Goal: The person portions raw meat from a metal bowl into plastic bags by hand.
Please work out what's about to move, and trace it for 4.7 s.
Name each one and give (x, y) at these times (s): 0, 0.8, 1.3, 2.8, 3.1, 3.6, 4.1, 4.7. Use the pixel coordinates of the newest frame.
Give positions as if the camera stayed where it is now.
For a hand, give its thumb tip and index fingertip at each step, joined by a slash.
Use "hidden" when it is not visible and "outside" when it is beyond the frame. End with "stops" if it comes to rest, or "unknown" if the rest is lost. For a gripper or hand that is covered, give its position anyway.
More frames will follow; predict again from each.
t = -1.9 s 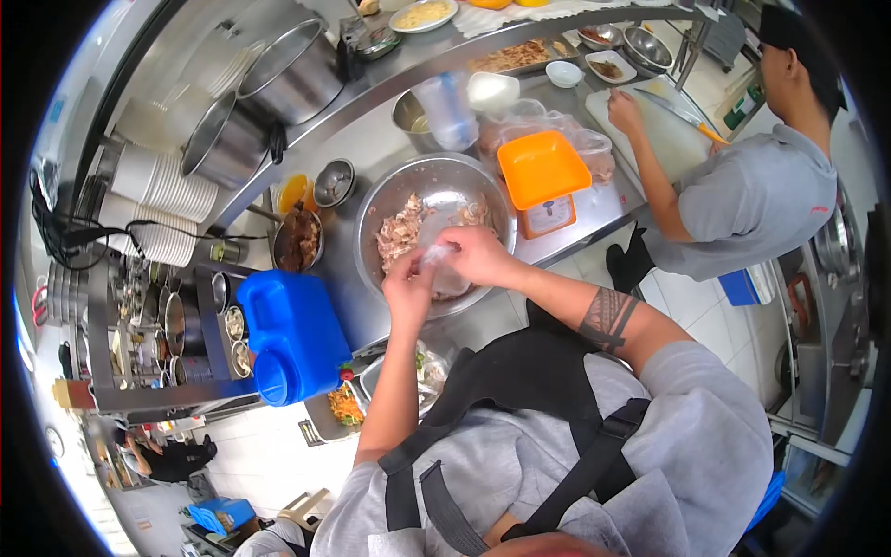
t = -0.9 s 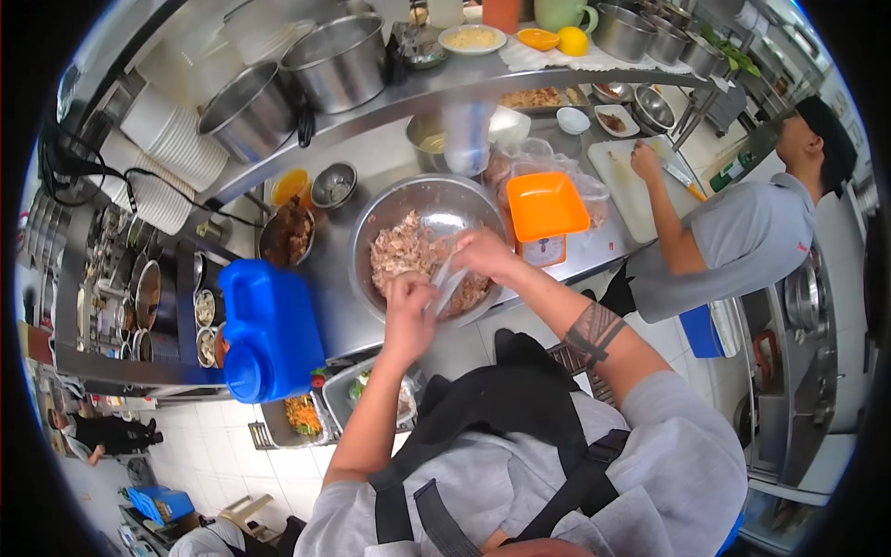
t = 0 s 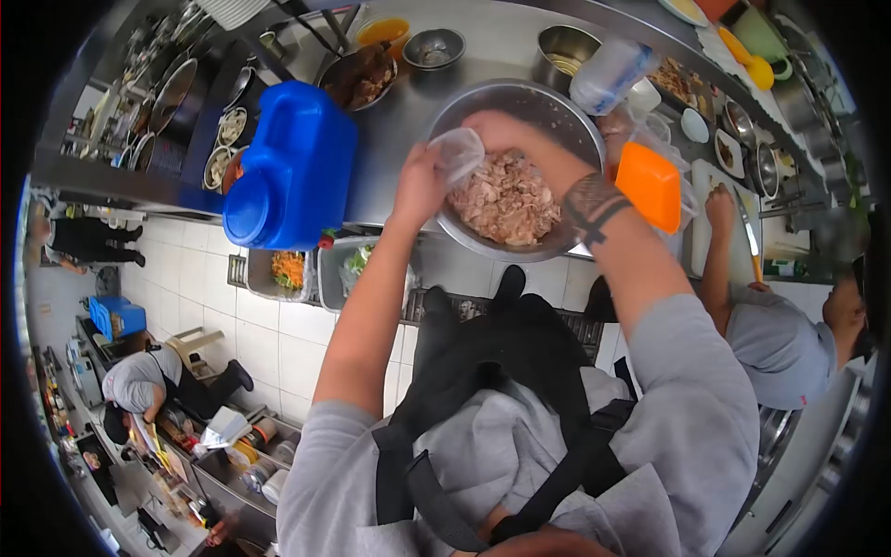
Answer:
clear plastic bag: (457, 153) (485, 137) (501, 131) (479, 138) (477, 154) (470, 165) (509, 160) (647, 123)
handful of raw meat: hidden (562, 158) (589, 140) hidden hidden hidden hidden hidden
left hand: (434, 169)/(443, 143) (457, 153)/(467, 132) (472, 146)/(486, 122) (463, 119)/(495, 90) (479, 133)/(503, 95) (490, 147)/(506, 106) (511, 150)/(528, 109) (629, 121)/(649, 86)
right hand: (468, 146)/(463, 138) (559, 156)/(551, 136) (603, 128)/(588, 114) (540, 181)/(539, 166) (502, 144)/(486, 121) (500, 150)/(502, 142) (521, 139)/(524, 137) (528, 224)/(526, 218)

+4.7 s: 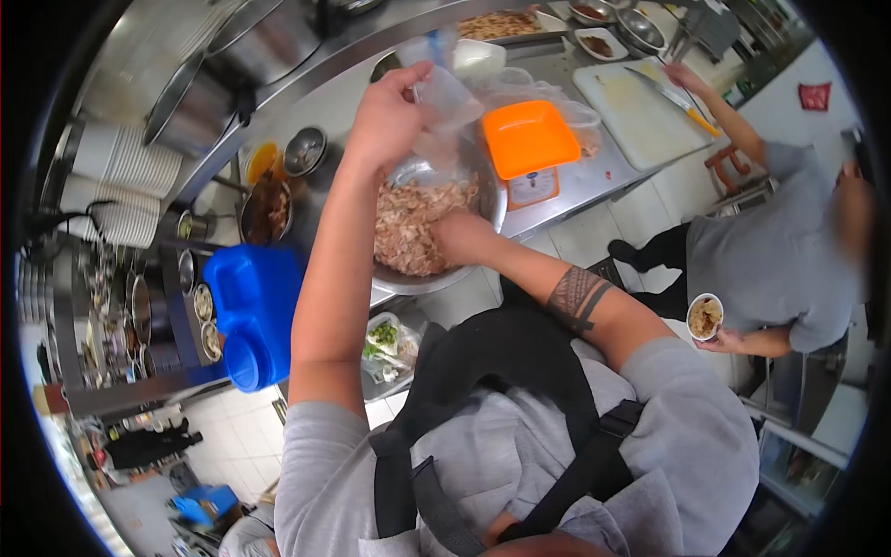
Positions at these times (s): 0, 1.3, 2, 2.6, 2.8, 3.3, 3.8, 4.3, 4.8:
clear plastic bag: (445, 104) (512, 141) (502, 118) (509, 138) (509, 138) (558, 117) (586, 83) (574, 97) (585, 102)
left hand: (433, 116)/(433, 70) (477, 143)/(477, 126) (474, 166)/(466, 128) (348, 230)/(335, 210) (418, 209)/(413, 180) (561, 96)/(550, 92) (572, 56)/(566, 63) (451, 81)/(438, 83) (404, 31)/(392, 25)
right hand: (448, 244)/(446, 239) (474, 214)/(468, 208) (510, 129)/(510, 123) (428, 240)/(424, 240) (429, 258)/(427, 257) (473, 245)/(469, 244) (498, 215)/(495, 219) (490, 215)/(485, 215) (607, 107)/(613, 105)

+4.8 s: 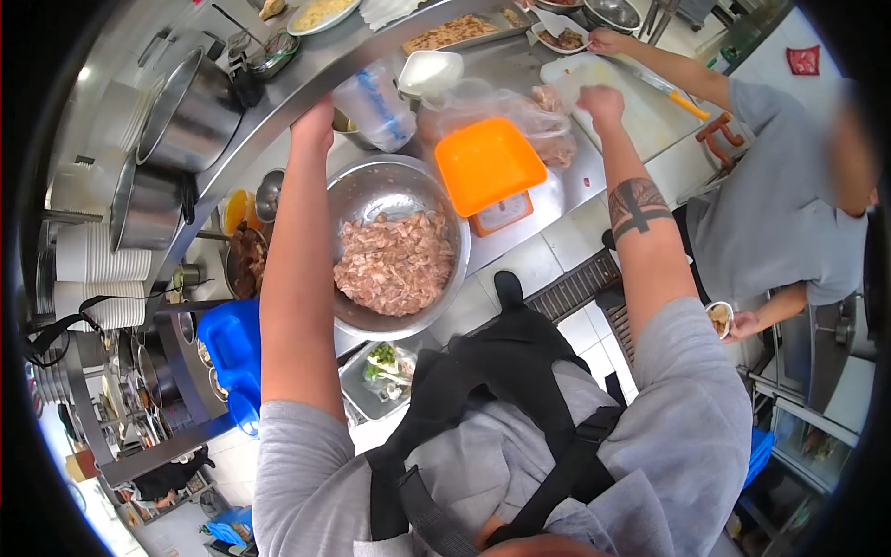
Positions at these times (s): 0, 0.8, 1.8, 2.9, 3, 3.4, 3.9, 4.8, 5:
clear plastic bag: hidden hidden (319, 257) (345, 287) (343, 290) (320, 300) (343, 285) hidden hidden
left hand: (333, 72)/(322, 64) (282, 81)/(283, 73) (324, 275)/(314, 258) (342, 312)/(335, 292) (349, 310)/(337, 288) (327, 319)/(312, 299) (339, 299)/(336, 277) (390, 278)/(379, 248) (383, 274)/(369, 249)
right hand: (579, 106)/(586, 103) (505, 148)/(503, 139) (342, 288)/(334, 279) (361, 289)/(370, 286) (350, 279)/(358, 274) (378, 256)/(358, 236) (405, 275)/(384, 258) (390, 257)/(380, 259) (396, 258)/(393, 245)

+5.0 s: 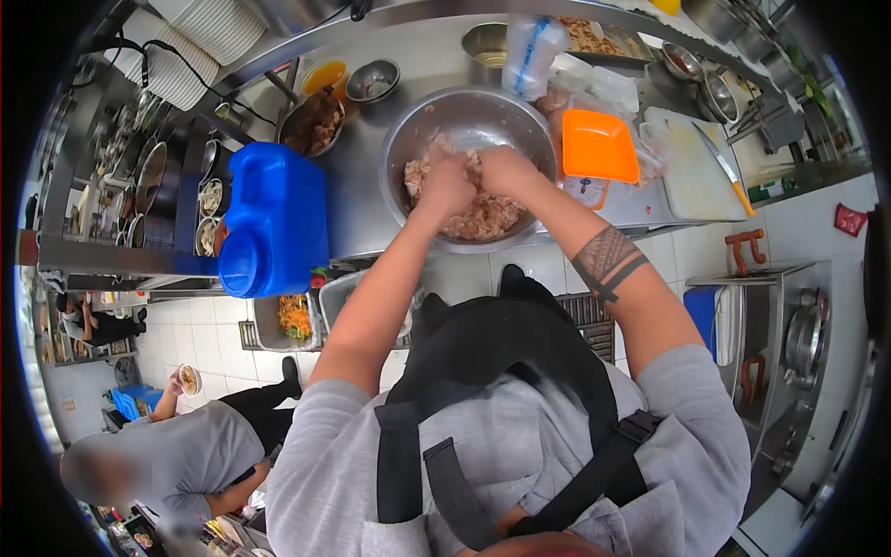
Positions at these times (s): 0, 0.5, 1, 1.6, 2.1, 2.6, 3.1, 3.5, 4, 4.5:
clear plastic bag: hidden (433, 152) (438, 168) (466, 155) (450, 150) (460, 154) (456, 138) (459, 135) (609, 96) (628, 134)
left hand: (471, 186)/(468, 159) (438, 164)/(438, 129) (445, 157)/(444, 133) (463, 165)/(456, 128) (454, 173)/(452, 136) (462, 165)/(449, 128) (455, 159)/(452, 112) (447, 149)/(442, 101) (584, 100)/(586, 55) (600, 124)/(602, 93)
right hand: (488, 179)/(487, 169) (487, 204)/(481, 183) (501, 155)/(501, 147) (482, 157)/(478, 144) (467, 152)/(467, 147) (484, 149)/(475, 143) (486, 152)/(480, 149) (494, 132)/(492, 132) (496, 189)/(490, 184) (493, 217)/(487, 210)

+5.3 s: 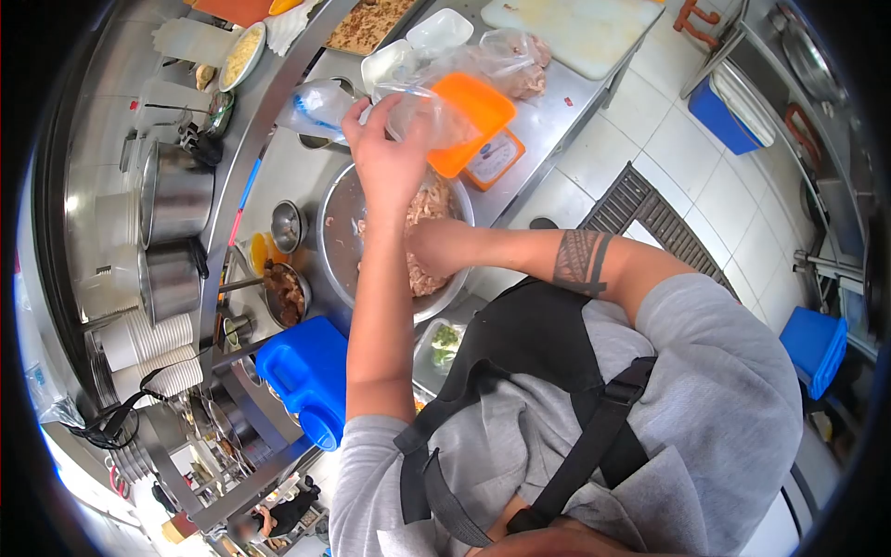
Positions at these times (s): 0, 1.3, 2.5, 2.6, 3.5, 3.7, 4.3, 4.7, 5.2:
clear plastic bag: (427, 118) (388, 159) outside outside (502, 55) stops
left hand: (424, 116)/(399, 98) (337, 336)/(326, 325) outside (480, 1)/(480, 8) (367, 111)/(355, 108) (302, 104)/(261, 122) (267, 116)/(251, 120) (267, 131)/(252, 126) (227, 172)/(222, 163)
right hand: (433, 259)/(420, 255) (345, 248)/(336, 238) (450, 224)/(452, 228) (457, 223)/(458, 227) (433, 256)/(433, 257) (436, 258)/(435, 257) (445, 260)/(448, 259) (440, 271)/(446, 270) (442, 280)/(445, 278)

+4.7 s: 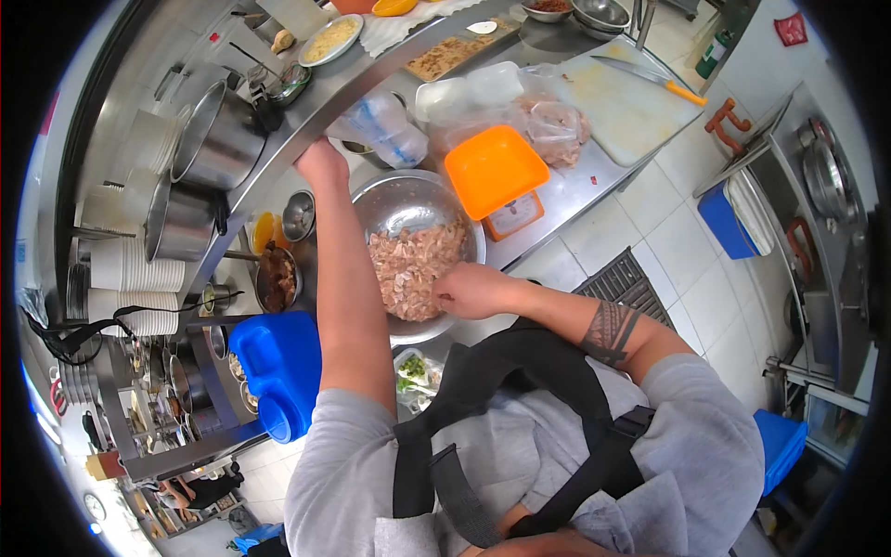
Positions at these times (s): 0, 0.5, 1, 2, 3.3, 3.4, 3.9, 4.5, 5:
clear plastic bag: hidden hidden (349, 263) (379, 336) (336, 318) (338, 300) (349, 253) (379, 261) (366, 259)
handful of raw meat: hidden hidden hidden hidden (366, 249) (359, 240) (344, 210) (365, 244) (378, 265)
left hand: (324, 119)/(310, 109) (273, 142)/(272, 132) (323, 264)/(337, 245) (373, 338)/(367, 336) (332, 344)/(320, 327) (330, 326)/(323, 310) (349, 283)/(344, 261) (389, 273)/(376, 253) (371, 274)/(349, 245)
right hand: (445, 302)/(449, 302) (443, 310)/(445, 310) (352, 263)/(340, 243) (387, 348)/(385, 343) (366, 257)/(351, 246) (359, 246)/(344, 231) (345, 198)/(322, 179) (387, 245)/(384, 243) (390, 265)/(385, 257)

